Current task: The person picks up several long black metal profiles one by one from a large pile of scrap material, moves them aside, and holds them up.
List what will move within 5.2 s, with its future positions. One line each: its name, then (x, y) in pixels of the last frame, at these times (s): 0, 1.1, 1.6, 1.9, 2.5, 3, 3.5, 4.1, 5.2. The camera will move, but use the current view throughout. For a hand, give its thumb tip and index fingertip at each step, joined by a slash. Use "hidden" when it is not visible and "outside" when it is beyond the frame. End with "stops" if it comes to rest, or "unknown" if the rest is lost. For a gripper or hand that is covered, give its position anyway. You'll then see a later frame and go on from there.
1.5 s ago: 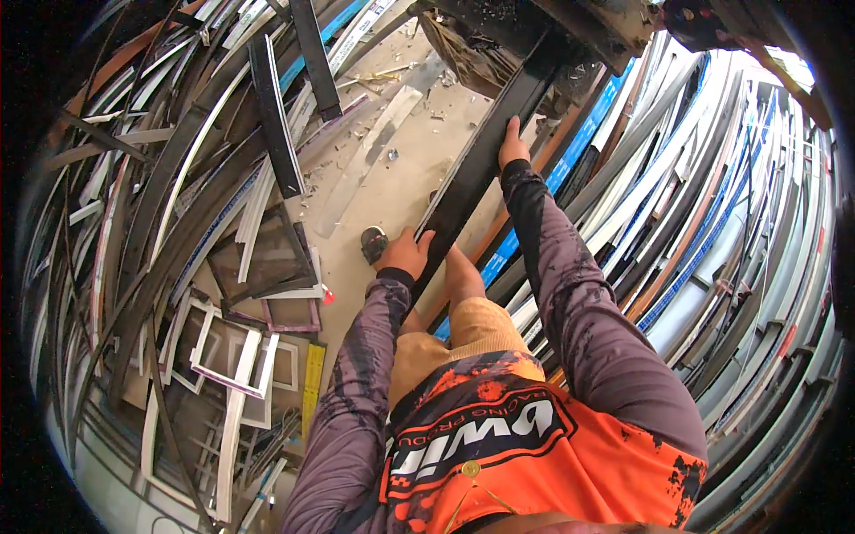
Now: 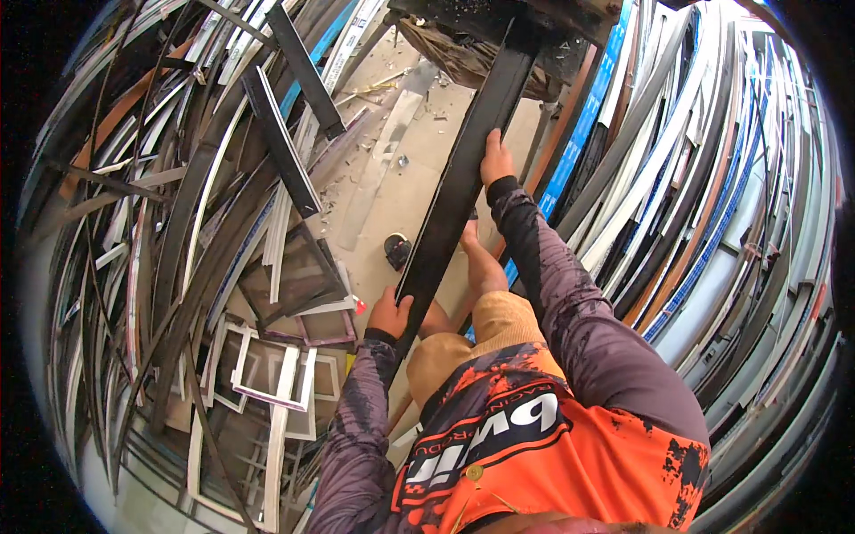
left hand: (410, 298)/(397, 292) (425, 281)/(407, 282) (418, 276)/(403, 274) (421, 281)/(406, 281) (417, 276)/(404, 273) (414, 276)/(399, 274) (415, 272)/(402, 268) (417, 279)/(403, 278) (422, 279)/(411, 267)
right hand: (494, 131)/(486, 142) (504, 117)/(499, 132) (501, 115)/(496, 132) (502, 117)/(498, 134) (503, 115)/(498, 134) (497, 114)/(496, 130) (494, 115)/(493, 133) (496, 114)/(495, 135) (502, 125)/(509, 124)

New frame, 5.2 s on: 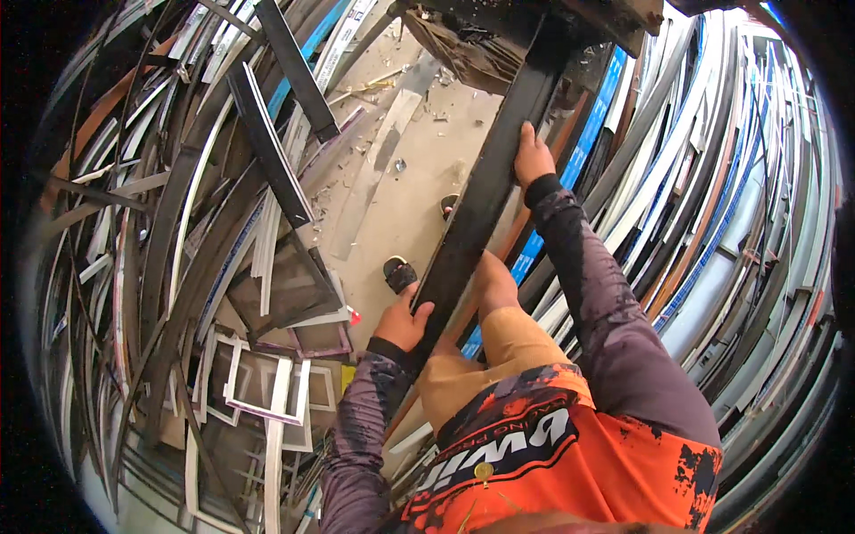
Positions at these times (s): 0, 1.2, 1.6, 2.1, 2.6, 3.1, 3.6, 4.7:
long black metal profile: (482, 200) (476, 198) (431, 221) (414, 399) (361, 502) (361, 497) (395, 501) (460, 230)
left hand: (431, 306)/(418, 290) (417, 311)/(409, 320) (378, 388)/(366, 389) (321, 437)/(315, 422) (302, 429)/(298, 414) (292, 419)/(288, 404) (303, 426)/(300, 412) (407, 327)/(395, 332)
right hand: (522, 137)/(527, 136) (509, 136)/(521, 152) (526, 161)/(512, 162) unknown

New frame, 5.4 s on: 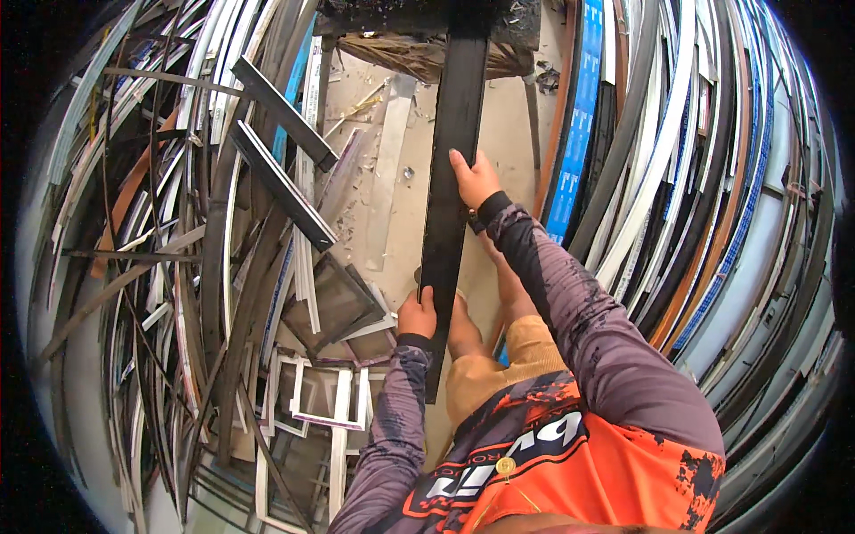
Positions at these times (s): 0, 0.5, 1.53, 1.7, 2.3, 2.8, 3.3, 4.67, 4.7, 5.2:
long black metal profile: (449, 200) (448, 203) (445, 203) (447, 197) (442, 201) (443, 187) (443, 190) (445, 193) (445, 192) (432, 210)
left hand: (427, 287)/(423, 294) (429, 293)/(424, 301) (427, 295)/(422, 304) (426, 297)/(420, 306) (421, 299)/(419, 307) (421, 292)/(417, 303) (421, 289)/(417, 298) (423, 287)/(420, 295) (423, 287)/(420, 295) (410, 315)/(405, 321)
right hand: (450, 154)/(457, 154) (449, 159)/(458, 159) (431, 42)/(475, 1) (432, 40)/outside (429, 37)/(478, 3) (428, 49)/outside (427, 58)/(467, 6) (430, 65)/(465, 3) (430, 63)/(467, 2) (435, 58)/(470, 32)

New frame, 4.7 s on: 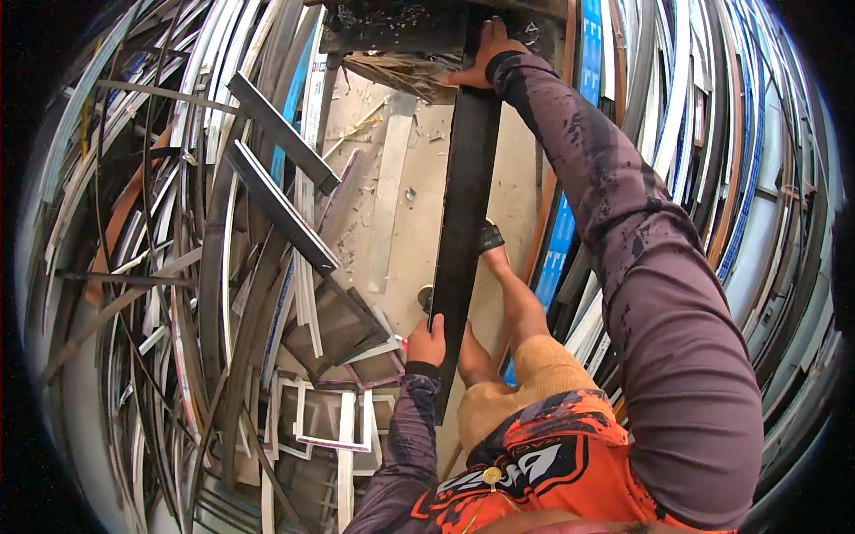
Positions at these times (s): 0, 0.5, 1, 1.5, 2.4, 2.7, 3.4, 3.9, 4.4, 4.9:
long black metal profile: (462, 220) (450, 240) (352, 343) (320, 355) (280, 432) (267, 426) (427, 273) (460, 219) (454, 206) (457, 209)
left hand: (439, 315)/(434, 322) (425, 343)/(419, 347) (373, 438)/(373, 440) (360, 446)/(363, 442) (314, 494)/(310, 450) (313, 465)/(294, 454) (410, 368)/(386, 352) (440, 287)/(433, 283) (435, 272)/(429, 270) (438, 272)/(432, 276)
right hand: (446, 85)/(482, 21) (455, 82)/(488, 54) unknown

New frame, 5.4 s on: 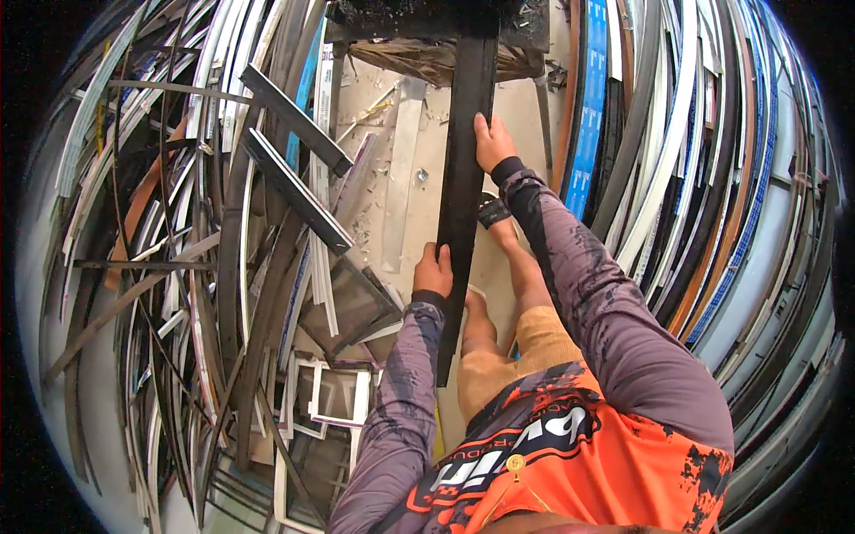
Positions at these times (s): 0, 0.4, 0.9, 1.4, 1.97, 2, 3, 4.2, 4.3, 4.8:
long black metal profile: (462, 184) (457, 176) (450, 181) (452, 177) (453, 183) (453, 183) (446, 189) (453, 184) stops
right hand: (472, 119)/(484, 125) (473, 117)/(483, 124) (474, 72)/(487, 76) (481, 58)/(498, 39) (483, 55)/(498, 36) (484, 54)/(499, 34) (478, 53)/(493, 30) (476, 58)/(494, 33) (475, 59)/(493, 33) (477, 65)/(490, 37)

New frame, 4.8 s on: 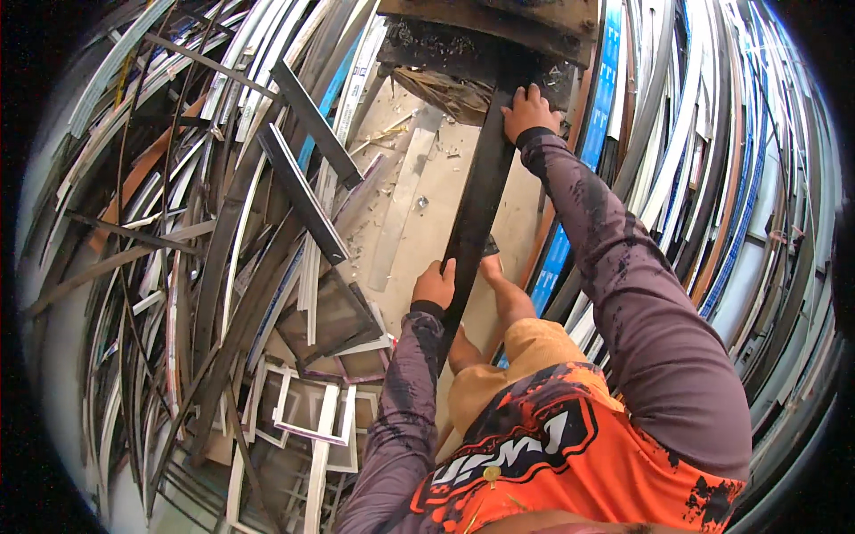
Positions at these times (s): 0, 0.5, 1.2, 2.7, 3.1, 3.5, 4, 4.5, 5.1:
long black metal profile: (478, 207) (424, 298) (288, 229) (291, 122) stops
short black profile with pale edge: hidden hidden hidden (290, 177) (282, 188) (275, 177) (373, 204) (407, 311) (272, 457)
short black profile with pale edge: hidden hidden hidden (295, 185) (286, 204) (275, 206) (149, 414) (211, 455) (250, 421)
left hand: (451, 261)/(441, 270) (417, 372)/(405, 358) (335, 342)/(336, 341) (315, 213)/(295, 221) (308, 233)/(298, 225) (327, 343)/(266, 315) (294, 457)/(238, 438) (233, 473)/(229, 453) (288, 447)/(277, 433)
right hand: (506, 112)/(522, 89) (439, 245)/(443, 248) (335, 163)/(345, 171) (513, 263)/(519, 270) (455, 251)/(458, 249) (304, 299)/(272, 244) (414, 303)/(371, 249) (413, 354)/(422, 339) (279, 481)/(235, 420)

